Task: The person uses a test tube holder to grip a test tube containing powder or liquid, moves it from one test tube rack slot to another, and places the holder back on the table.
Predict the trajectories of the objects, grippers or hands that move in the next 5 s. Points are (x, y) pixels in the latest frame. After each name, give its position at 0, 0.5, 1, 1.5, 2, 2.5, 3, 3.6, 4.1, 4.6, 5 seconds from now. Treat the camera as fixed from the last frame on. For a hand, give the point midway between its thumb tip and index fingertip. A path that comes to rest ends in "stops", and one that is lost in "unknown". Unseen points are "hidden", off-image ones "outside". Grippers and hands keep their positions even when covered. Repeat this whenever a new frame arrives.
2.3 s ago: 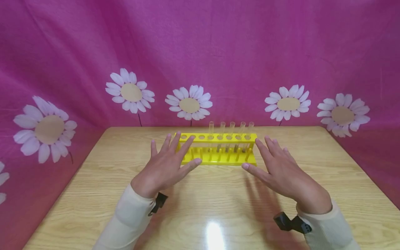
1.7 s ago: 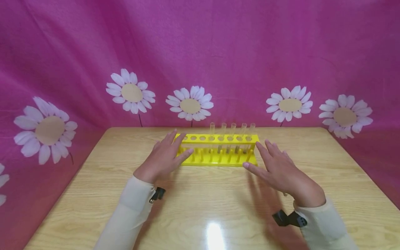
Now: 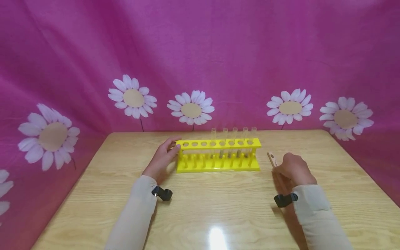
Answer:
wooden test tube holder: (274, 162) (274, 162) (273, 159) (282, 146) (272, 136) (255, 127) (240, 125) (231, 128) (228, 132) (226, 133) (225, 134)
right hand: (277, 172) (277, 171) (279, 168) (282, 155) (275, 144) (257, 133) (242, 130) (234, 135) (233, 138) (231, 139) (229, 141)

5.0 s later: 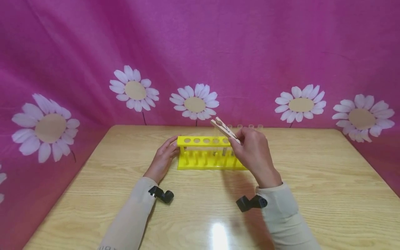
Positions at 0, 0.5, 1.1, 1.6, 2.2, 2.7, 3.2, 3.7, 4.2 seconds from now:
wooden test tube holder: (229, 132) (228, 133) (227, 140) (226, 143) (226, 142) (226, 142) (226, 139) (226, 134) (229, 129)
clear glass test tube: (216, 140) (216, 140) (216, 140) (216, 140) (217, 139) (217, 140) (216, 135) (217, 130) (219, 123)
right hand: (233, 139) (233, 141) (231, 145) (232, 148) (232, 148) (232, 150) (233, 144) (233, 142) (235, 138)

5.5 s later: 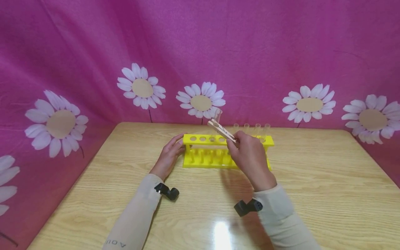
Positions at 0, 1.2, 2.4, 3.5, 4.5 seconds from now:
wooden test tube holder: (225, 132) (222, 141) stops
clear glass test tube: (215, 126) (213, 137) stops
right hand: (231, 141) (227, 148) stops

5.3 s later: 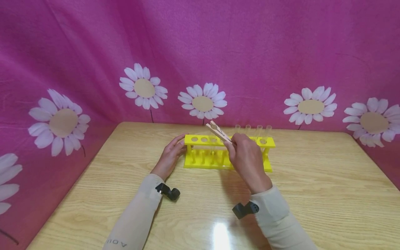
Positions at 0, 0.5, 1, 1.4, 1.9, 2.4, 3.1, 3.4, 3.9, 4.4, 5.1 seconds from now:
wooden test tube holder: (223, 135) (224, 132) (228, 128) (230, 128) (234, 126) (244, 122) (272, 123) (286, 125) (296, 138) (298, 145) (294, 162)
right hand: (229, 144) (230, 141) (233, 138) (235, 137) (239, 134) (248, 127) (276, 127) (287, 131) (294, 143) (296, 151) (294, 173)

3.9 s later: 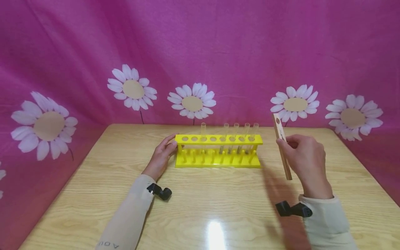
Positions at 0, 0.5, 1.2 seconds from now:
wooden test tube holder: (281, 135) (283, 141) (280, 157)
right hand: (279, 139) (282, 147) (281, 168)

